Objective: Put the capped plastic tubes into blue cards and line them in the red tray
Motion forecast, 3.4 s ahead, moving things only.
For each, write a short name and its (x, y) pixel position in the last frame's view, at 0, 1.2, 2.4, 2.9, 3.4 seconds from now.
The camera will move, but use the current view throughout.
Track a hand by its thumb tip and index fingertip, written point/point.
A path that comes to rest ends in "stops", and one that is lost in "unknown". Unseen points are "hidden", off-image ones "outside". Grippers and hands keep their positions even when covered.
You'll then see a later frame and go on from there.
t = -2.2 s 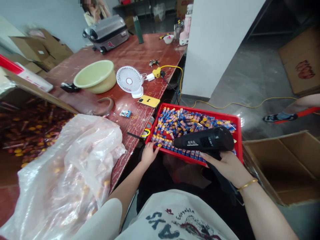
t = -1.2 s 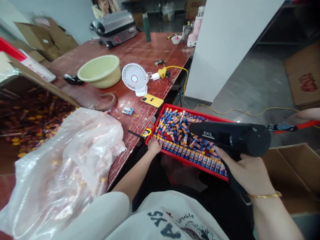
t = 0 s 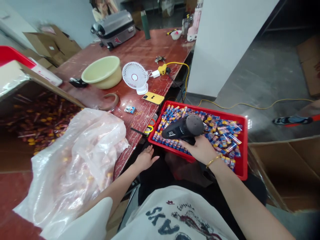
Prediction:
black heat gun: (185, 129) (206, 137) (216, 142) hidden hidden
left hand: (158, 157)/(154, 150) (164, 164)/(166, 153) (184, 167)/(191, 165) (179, 159)/(188, 150) unknown
right hand: (181, 141)/(184, 138) (198, 150)/(199, 147) (211, 153)/(211, 153) unknown

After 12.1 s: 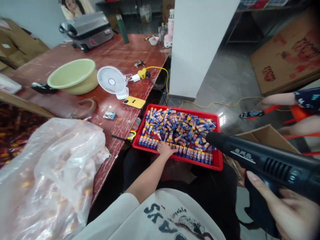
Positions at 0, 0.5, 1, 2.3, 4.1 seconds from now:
black heat gun: hidden (302, 177) (264, 141) (301, 184) hidden
left hand: (176, 151)/(163, 143) (178, 135)/(172, 130) (172, 123)/(168, 116) (206, 129)/(204, 121) (181, 141)/(179, 140)

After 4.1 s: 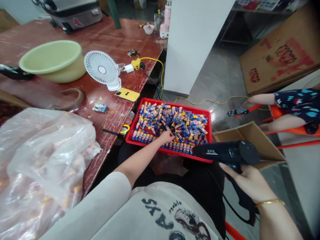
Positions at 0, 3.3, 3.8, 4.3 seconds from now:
black heat gun: hidden (236, 154) (226, 143) (219, 120)
left hand: (174, 135)/(172, 134) (168, 143)/(166, 142) (165, 115)/(163, 114) (159, 107)/(158, 104)

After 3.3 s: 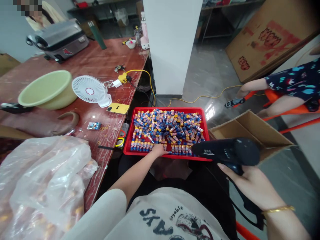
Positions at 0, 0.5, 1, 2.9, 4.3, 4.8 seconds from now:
black heat gun: (229, 151) (216, 142) (202, 120) (189, 107) (150, 133) (189, 134)
left hand: (166, 148)/(165, 148) (158, 121)/(157, 121) (150, 115)/(149, 112) (142, 124)/(143, 121) (159, 172)/(161, 171) (174, 152)/(173, 152)
right hand: (218, 165)/(224, 171) (206, 154)/(210, 160) (192, 135)/(206, 147) (182, 125)/(195, 136) (150, 147)/(152, 143) (176, 148)/(179, 145)

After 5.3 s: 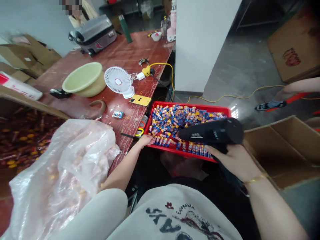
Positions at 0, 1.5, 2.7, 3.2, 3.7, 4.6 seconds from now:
black heat gun: hidden (233, 141) hidden (263, 156) outside hidden
left hand: (156, 138)/(155, 139) (172, 137)/(174, 139) (187, 141)/(188, 143) (155, 142)/(155, 151) (236, 157)/(233, 154) (170, 144)/(161, 138)

